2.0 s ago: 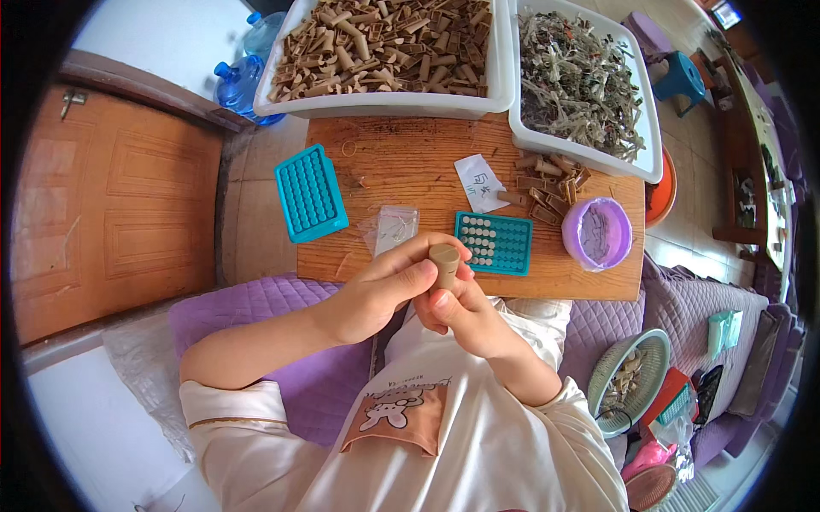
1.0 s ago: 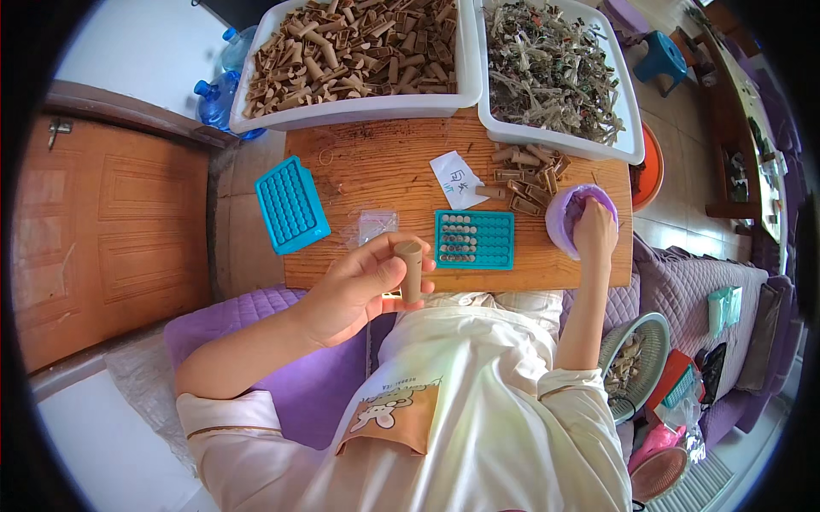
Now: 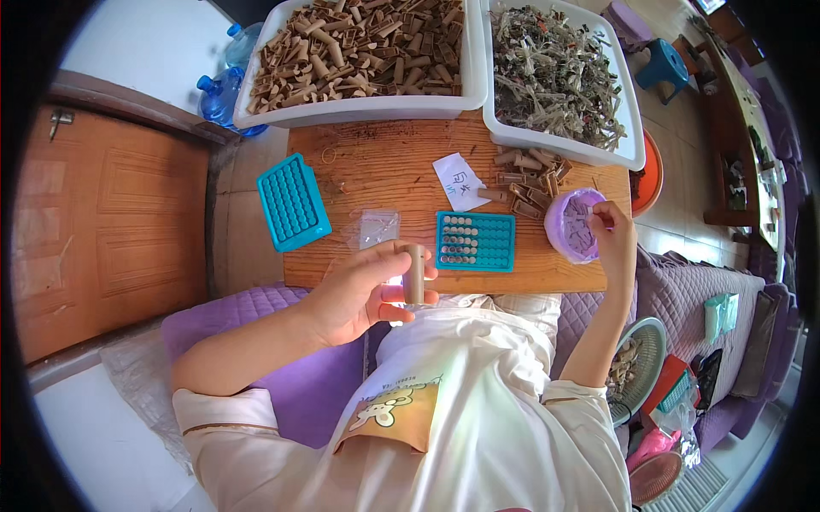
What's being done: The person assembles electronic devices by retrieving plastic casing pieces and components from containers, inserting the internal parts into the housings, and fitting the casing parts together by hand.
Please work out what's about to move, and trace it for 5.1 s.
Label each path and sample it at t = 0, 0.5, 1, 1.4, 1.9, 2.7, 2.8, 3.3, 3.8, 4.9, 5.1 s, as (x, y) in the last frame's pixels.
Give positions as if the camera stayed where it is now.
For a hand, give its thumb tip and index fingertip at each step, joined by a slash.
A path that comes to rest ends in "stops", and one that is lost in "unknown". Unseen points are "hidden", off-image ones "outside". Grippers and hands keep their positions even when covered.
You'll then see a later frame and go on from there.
assembled tan cylindrical device: (414, 274) (409, 262) (418, 286) (418, 291) (415, 295) (420, 292) (418, 292) (445, 321) (453, 304) hidden hidden
small clear plastic tab: (588, 215) (442, 250) (439, 263) (434, 270) hidden hidden hidden hidden hidden hidden hidden
left hand: (403, 255)/(425, 255) (395, 241)/(421, 249) (412, 263)/(436, 266) (411, 270)/(436, 275) (412, 273)/(438, 277) (421, 270)/(441, 277) (421, 271)/(441, 276) (443, 340)/(452, 307) (445, 336)/(418, 298) (379, 182)/(385, 167) (394, 99)/(400, 85)
right hand: (593, 219)/(594, 212) (472, 250)/(460, 242) (452, 269)/(458, 254) (447, 280)/(451, 273) (445, 281)/(444, 277) (443, 278)/(447, 273) (441, 277)/(445, 272) (453, 335)/(447, 301) (478, 320)/(465, 283) (653, 332)/(656, 330) (643, 311)/(649, 301)

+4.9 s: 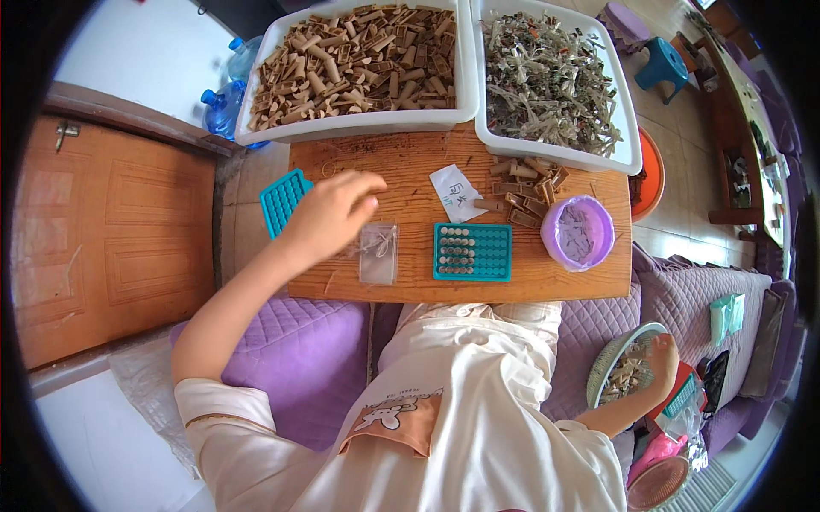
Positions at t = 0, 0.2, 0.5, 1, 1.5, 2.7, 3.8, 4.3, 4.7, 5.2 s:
tan casing half (base): hidden hidden hidden hidden (379, 76) (422, 317) (398, 308) (392, 308) (395, 292) (396, 295)
clear electronic insert with circuit board: hidden hidden hidden hidden hidden hidden (474, 248) (414, 296) (421, 286) (410, 299)
left hand: (374, 199)/(380, 183) (388, 114)/(394, 101) (389, 101)/(400, 95) (390, 109)/(382, 107) (379, 68)/(367, 78) (426, 316)/(444, 304) (408, 325)/(421, 293) (404, 322)/(400, 291) (405, 314)/(411, 264) (406, 326)/(397, 280)
right hand: (656, 338)/(660, 336) (645, 317)/(651, 307) (634, 279)/(637, 259) (609, 151)/(609, 141) (589, 130)/(591, 124) (632, 68)/(623, 69) (493, 230)/(501, 223) (419, 303)/(420, 299) (436, 297)/(436, 289) (418, 311)/(424, 307)

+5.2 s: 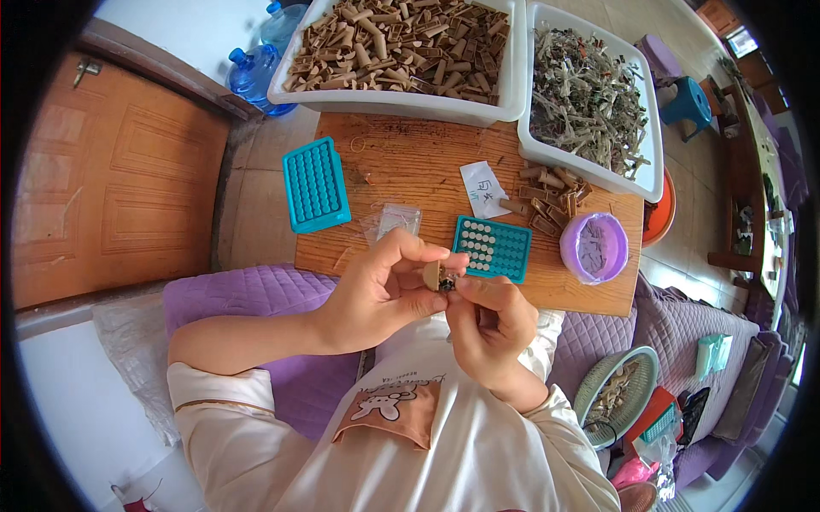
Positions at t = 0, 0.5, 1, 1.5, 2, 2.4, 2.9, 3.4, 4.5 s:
tan casing half (base): (436, 275) (421, 241) (423, 243) (414, 232) (413, 228) (421, 227) (423, 237) (434, 233) (433, 259)
clear electronic insert with circuit board: (447, 282) (423, 250) (425, 241) (415, 228) (414, 224) (422, 224) (423, 245) (431, 232) (433, 259)
left hand: (440, 308)/(439, 259) (429, 271)/(435, 222) (422, 246)/(435, 210) (405, 222)/(418, 192) (409, 227)/(414, 190) (413, 217)/(424, 191) (427, 257)/(431, 223) (432, 245)/(440, 212) (433, 266)/(448, 248)
right hand: (451, 295)/(462, 291) (444, 281)/(438, 264) (441, 268)/(454, 247) (435, 267)/(460, 231) (430, 260)/(449, 225) (437, 258)/(450, 212) (414, 251)/(425, 213) (502, 239)/(504, 226) (471, 274)/(480, 254)

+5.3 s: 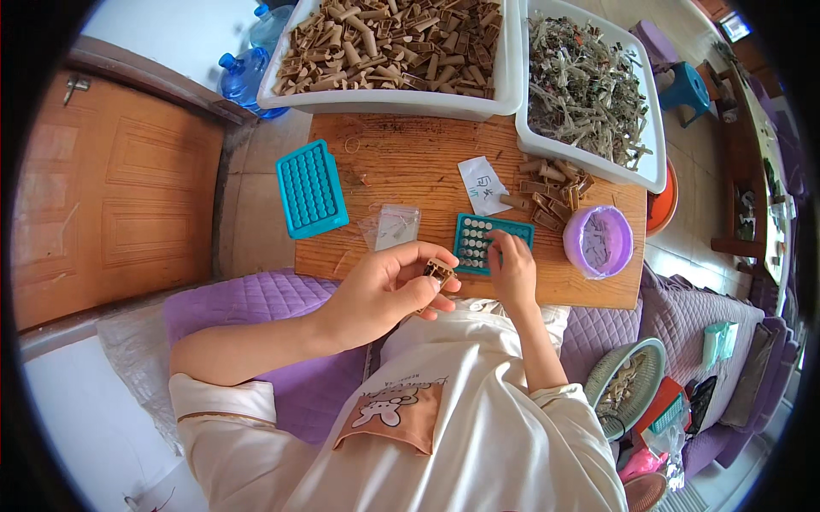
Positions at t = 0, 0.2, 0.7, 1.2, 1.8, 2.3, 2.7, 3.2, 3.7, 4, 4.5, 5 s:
tan casing half (base): (437, 273) (439, 277) (438, 274) (429, 291) (440, 276) (434, 283) (441, 301) (443, 308) (447, 302) (445, 292) (444, 286) (441, 286)
clear electronic insert with circuit board: (437, 273) (439, 278) (438, 276) (434, 282) (438, 276) (434, 283) (441, 301) (443, 308) (447, 302) (445, 292) (444, 285) (443, 277)
left hand: (434, 283)/(454, 267) (437, 288)/(455, 270) (443, 292)/(456, 267) (434, 283)/(452, 281) (442, 288)/(456, 268) (437, 295)/(446, 276) (444, 312)/(444, 294) (448, 320)/(441, 314) (456, 312)/(453, 307) (456, 302)/(454, 295) (461, 281)/(469, 273) (455, 275)/(464, 278)
right hand: (496, 248)/(497, 237) (483, 272)/(496, 262) (449, 296)/(456, 287) (499, 257)/(501, 243) (467, 283)/(486, 277) (449, 292)/(459, 287) (449, 310)/(456, 303) (441, 319)/(439, 272) (449, 311)/(440, 270) (454, 293)/(436, 260) (461, 273)/(451, 239) (545, 234)/(549, 218)

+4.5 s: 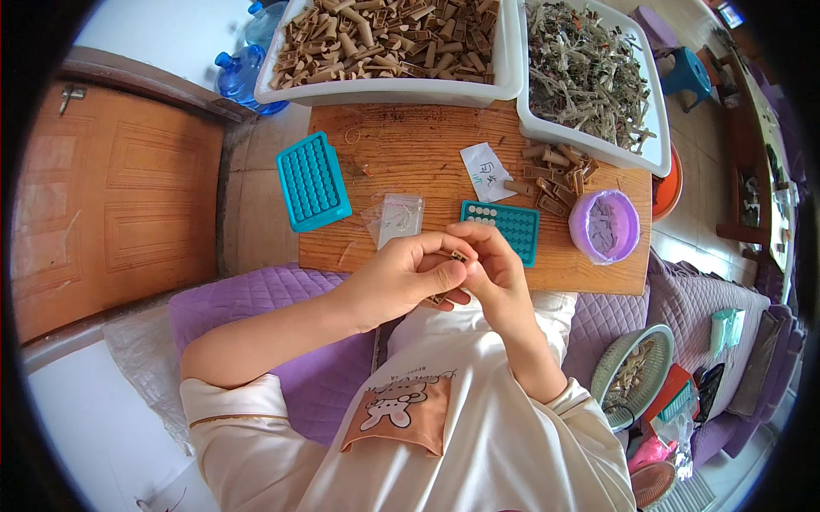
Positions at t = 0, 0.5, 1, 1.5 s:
tan casing half (base): (450, 274) (447, 274) (447, 256) (432, 236)
clear electronic insert with circuit board: (450, 272) (449, 264) (447, 256) (433, 232)
tan casing half (cover): hidden (548, 210) (538, 220) (520, 235)
left hand: (467, 267)/(475, 259) (461, 261)/(469, 265) (460, 276)/(469, 235) (425, 233)/(444, 201)
right hand: (467, 260)/(456, 225) (550, 220)/(554, 203) (541, 234)/(546, 227) (508, 254)/(521, 220)

